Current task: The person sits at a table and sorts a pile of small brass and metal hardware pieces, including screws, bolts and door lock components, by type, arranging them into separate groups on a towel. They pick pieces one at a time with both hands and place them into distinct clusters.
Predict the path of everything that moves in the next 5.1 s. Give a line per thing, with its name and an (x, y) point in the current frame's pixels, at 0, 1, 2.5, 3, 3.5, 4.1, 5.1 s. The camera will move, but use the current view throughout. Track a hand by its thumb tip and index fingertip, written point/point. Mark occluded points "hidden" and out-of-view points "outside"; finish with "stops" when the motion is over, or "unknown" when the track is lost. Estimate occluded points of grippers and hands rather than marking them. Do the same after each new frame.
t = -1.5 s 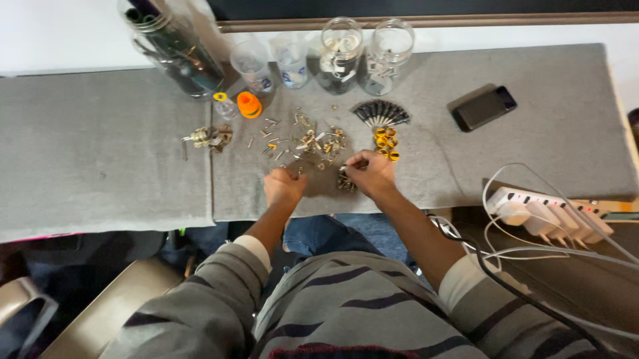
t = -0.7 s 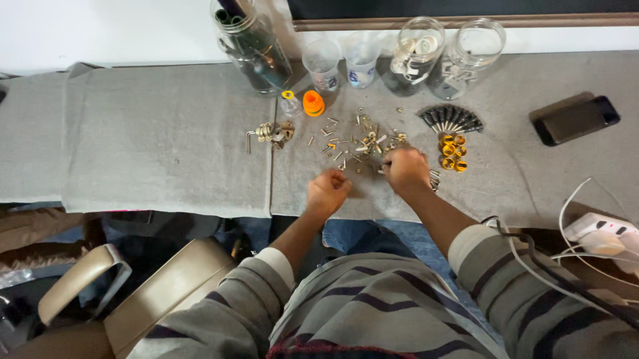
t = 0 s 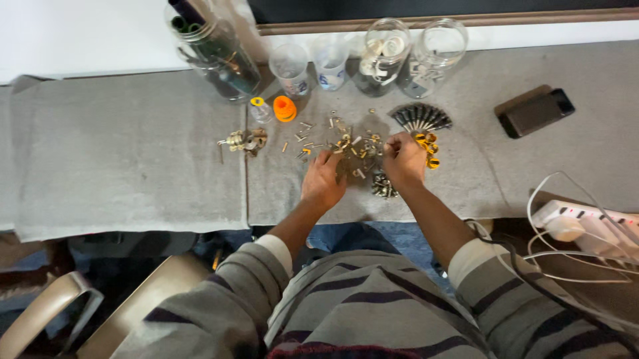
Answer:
small silver screw: hidden hidden (339, 175) (350, 186) (343, 185) (339, 187) (330, 192)
left hand: (343, 176)/(342, 157) (335, 173)/(333, 152) (315, 193)/(312, 184) (310, 205)/(307, 202) (310, 200)/(308, 198) (314, 193)/(312, 194) (310, 190)/(307, 188)
right hand: (388, 148)/(391, 145) (372, 142)/(376, 139) (325, 182)/(327, 176) (342, 197)/(339, 188) (344, 195)/(339, 186) (341, 196)/(338, 189) (328, 199)/(329, 193)

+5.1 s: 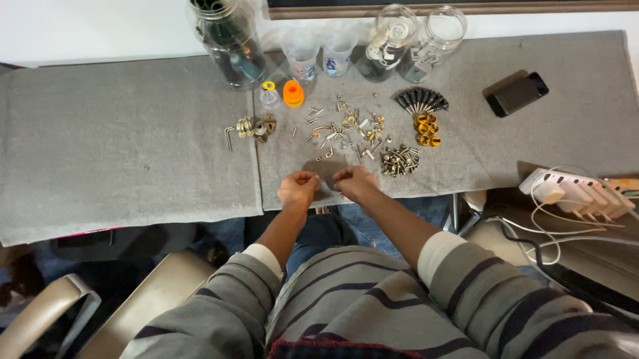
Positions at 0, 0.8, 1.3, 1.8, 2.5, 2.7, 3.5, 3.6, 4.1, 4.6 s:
small silver screw: (335, 179) (304, 177) (304, 177) (304, 177) hidden hidden hidden hidden hidden hidden
small metal nut: (318, 158) (318, 158) (318, 158) (318, 158) (318, 158) (318, 158) (318, 158) (317, 162) (293, 175) hidden
left hand: (317, 178)/(314, 177) (294, 181)/(287, 179) (292, 183)/(285, 183) (291, 183)/(284, 182) (310, 179)/(299, 175) (305, 176)/(299, 175) (296, 169)/(293, 163) (295, 166)/(292, 162) (290, 194)/(277, 176) (291, 172)/(284, 173)
right hand: (336, 187)/(335, 181) (365, 155)/(364, 154) (360, 161)/(366, 159) (364, 156)/(372, 156) (360, 146)/(361, 142) (349, 158)/(350, 154) (332, 163)/(335, 160) (318, 167)/(320, 163) (318, 171)/(319, 164) (313, 151)/(312, 146)

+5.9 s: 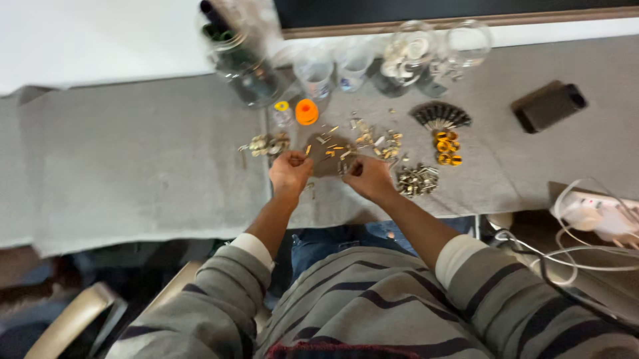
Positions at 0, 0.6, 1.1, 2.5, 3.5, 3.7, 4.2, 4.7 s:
left hand: (310, 163)/(305, 158) (299, 184)/(297, 191) (305, 183)/(304, 185) (309, 184)/(309, 184) (310, 189)/(303, 182) (310, 190)/(300, 181) (311, 166)/(305, 159) (378, 145)/(374, 145)
right hand: (346, 178)/(353, 175) (331, 189)/(336, 186) (327, 186)/(330, 183) (334, 151)/(333, 150) (357, 140)/(358, 137) (347, 135)/(347, 133) (348, 137)/(351, 135) (375, 152)/(383, 150)

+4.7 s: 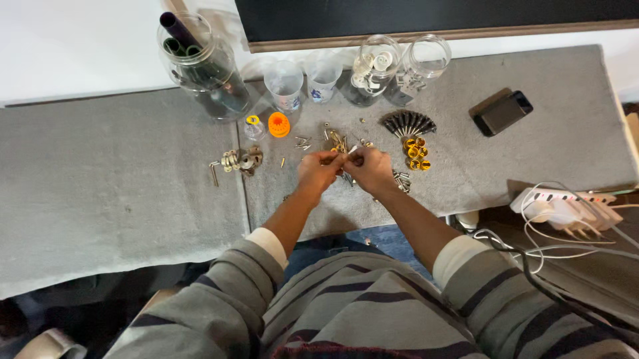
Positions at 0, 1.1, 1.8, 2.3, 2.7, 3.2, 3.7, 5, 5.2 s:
silver bolt: hidden hidden hidden hidden hidden hidden hidden (358, 184) (400, 174)
left hand: (345, 156)/(342, 156) (287, 207)/(277, 207) (300, 197)/(294, 199) (326, 151)/(326, 147) (318, 155)/(321, 146) (315, 149)/(317, 148) (298, 162)/(291, 165) (338, 192)/(330, 195) (366, 180)/(357, 182)
right hand: (344, 163)/(350, 161) (321, 195)/(322, 191) (328, 192)/(325, 186) (370, 199)/(367, 195) (362, 188)/(360, 185) (336, 161)/(328, 153) (342, 173)/(347, 169) (354, 187)/(359, 184) (399, 174)/(401, 174)

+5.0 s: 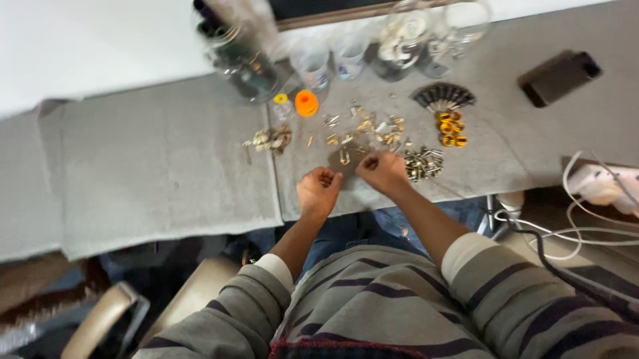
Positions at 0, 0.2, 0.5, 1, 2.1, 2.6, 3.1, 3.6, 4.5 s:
silver bolt: (362, 166) (406, 154) (425, 156) hidden hidden hidden hidden hidden hidden
left hand: (340, 174)/(333, 178) (368, 162)/(360, 163) (373, 163)/(364, 163) (345, 176)/(339, 178) (339, 167)/(333, 165) (349, 165)/(341, 161) (339, 157)/(332, 157) (332, 135)/(332, 133) (334, 143)/(332, 140)
right hand: (358, 169)/(364, 166) (405, 155)/(408, 154) (424, 161)/(429, 153) (390, 154)/(394, 152) (370, 156)/(379, 155) (386, 174)/(395, 172) (382, 173)/(393, 171) (381, 168)/(390, 167) (380, 174)/(392, 168)

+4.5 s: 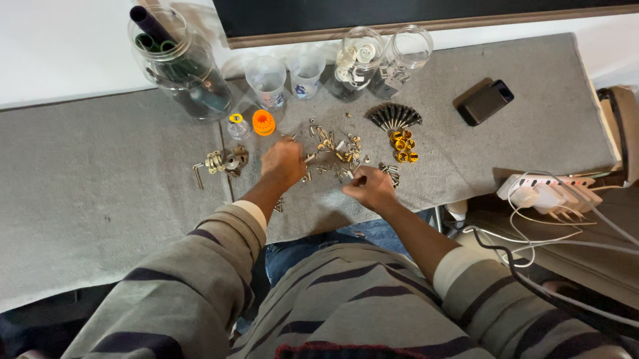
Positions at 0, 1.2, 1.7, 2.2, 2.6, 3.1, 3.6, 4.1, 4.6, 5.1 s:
small brass ring: (310, 176) (310, 176) (310, 176) (310, 176) (309, 177) (308, 179) (299, 189) (314, 184) (307, 187) (315, 188)
small brass ring: hidden hidden hidden hidden hidden hidden (337, 175) (343, 176) (327, 183) (320, 184)
left hand: (299, 161)/(297, 158) (271, 190)/(272, 189) (262, 194)/(260, 196) (276, 194)/(271, 195) (306, 181)/(301, 179) (311, 185)/(303, 182) (305, 192)/(297, 190) (316, 184)/(312, 178) (309, 185)/(306, 180) (311, 191)/(307, 186)
right hand: (346, 190)/(356, 184) (315, 200)/(315, 197) (275, 197)/(273, 191) (313, 189)/(310, 182) (343, 191)/(340, 186) (348, 172)/(349, 168) (340, 177)/(339, 173) (342, 177)/(344, 173) (335, 185)/(339, 177) (352, 171)/(358, 159)

